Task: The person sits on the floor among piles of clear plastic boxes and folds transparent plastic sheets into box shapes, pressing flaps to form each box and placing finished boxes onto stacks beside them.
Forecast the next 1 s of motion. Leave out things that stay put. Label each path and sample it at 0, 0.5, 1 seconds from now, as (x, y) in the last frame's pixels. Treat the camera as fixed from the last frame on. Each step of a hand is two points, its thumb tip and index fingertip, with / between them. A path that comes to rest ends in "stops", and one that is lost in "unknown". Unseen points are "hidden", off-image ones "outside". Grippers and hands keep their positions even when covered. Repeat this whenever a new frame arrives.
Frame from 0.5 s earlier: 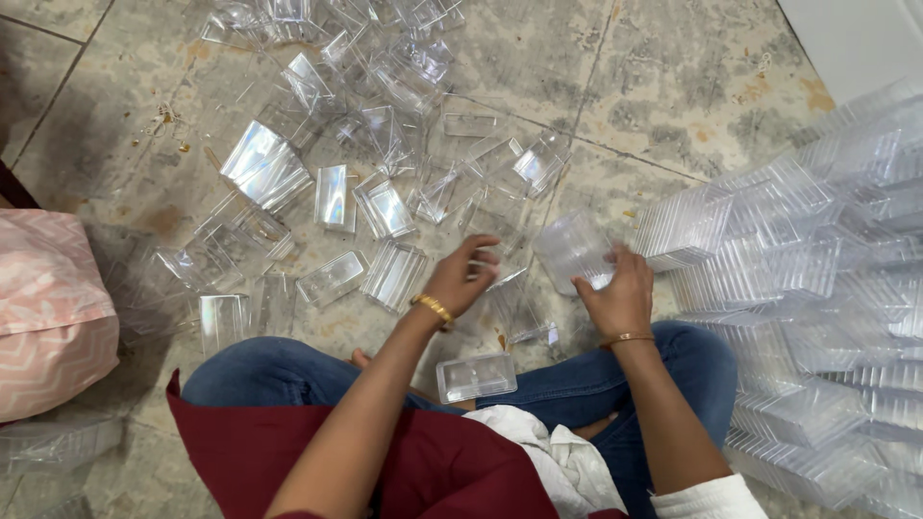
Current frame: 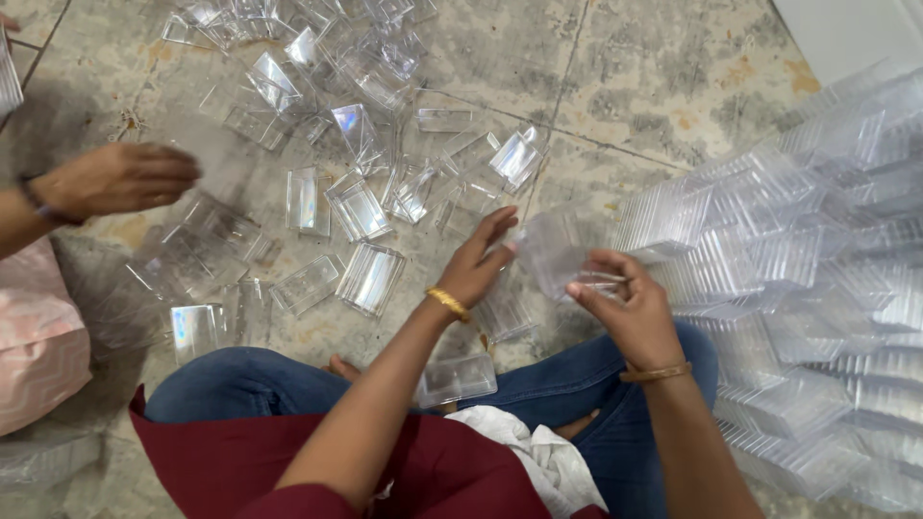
clear plastic box: hidden (461, 293) (374, 261)
left hand: (516, 251)/(515, 208) (451, 302)/(457, 264) (319, 222)/(361, 200)
right hand: (572, 291)/(589, 258) (492, 313)/(484, 291) (470, 392)/(461, 350)

